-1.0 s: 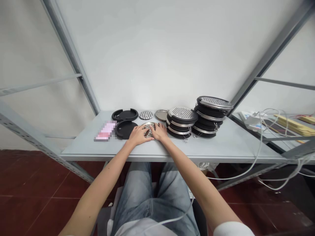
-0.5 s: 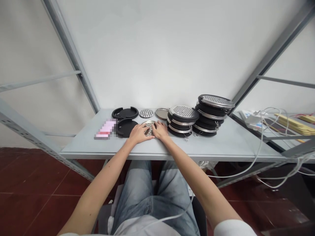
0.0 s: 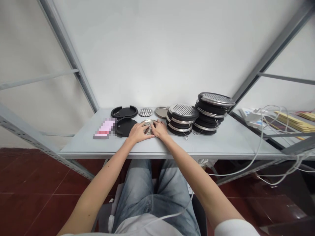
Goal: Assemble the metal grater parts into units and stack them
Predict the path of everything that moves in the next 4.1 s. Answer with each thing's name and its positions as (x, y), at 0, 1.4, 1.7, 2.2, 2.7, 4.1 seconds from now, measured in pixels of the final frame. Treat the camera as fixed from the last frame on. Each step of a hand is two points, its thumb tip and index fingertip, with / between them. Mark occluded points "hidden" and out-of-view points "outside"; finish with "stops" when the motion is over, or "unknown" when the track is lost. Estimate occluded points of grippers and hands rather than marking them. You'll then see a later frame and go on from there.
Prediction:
left hand: (153, 136)/(150, 127) (153, 137)/(149, 127) (154, 136)/(149, 127) (153, 135)/(149, 127) (153, 136)/(149, 127) (148, 128)/(145, 124)
right hand: (151, 124)/(152, 123) (152, 123)/(154, 122) (155, 121)/(156, 122) (154, 122)/(155, 123) (155, 124)/(154, 124) (158, 122)/(156, 120)

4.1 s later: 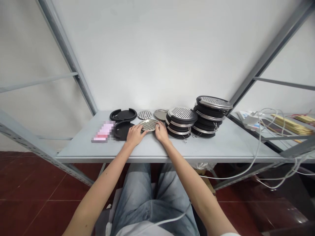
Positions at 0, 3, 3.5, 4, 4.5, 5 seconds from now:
round perforated metal lid: hidden hidden hidden hidden (180, 103) (148, 99)
left hand: (148, 131)/(144, 127) (144, 131)/(145, 130) (144, 131)/(145, 130) (144, 131)/(145, 130) (144, 131)/(145, 130) (143, 128)/(135, 117)

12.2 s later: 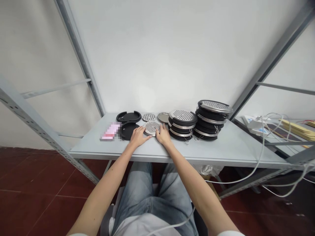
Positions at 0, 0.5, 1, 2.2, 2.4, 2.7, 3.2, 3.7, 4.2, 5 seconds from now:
left hand: (150, 136)/(147, 128) (150, 136)/(147, 128) (150, 135)/(149, 130) (146, 132)/(148, 127) stops

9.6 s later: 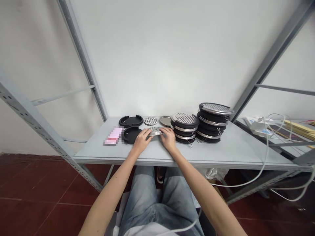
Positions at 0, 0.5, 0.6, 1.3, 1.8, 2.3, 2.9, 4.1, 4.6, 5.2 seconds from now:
round black plastic holder: (132, 134) (132, 134) (132, 134) (132, 134) (133, 134) (143, 134) (143, 133) (148, 135) stops
left hand: (151, 137)/(152, 130) (149, 134)/(149, 127) (148, 134)/(149, 128) (150, 138)/(152, 132) (146, 141)/(142, 134) (153, 137)/(151, 134) (145, 141)/(140, 130) (148, 145)/(145, 133) stops
right hand: (162, 133)/(159, 129) (159, 134)/(157, 131) (159, 134)/(157, 131) (158, 137)/(155, 132) (159, 137)/(156, 132) (161, 133)/(159, 128) (158, 136)/(154, 132) (157, 134)/(158, 129) (153, 140)/(156, 130) (153, 141)/(157, 129)

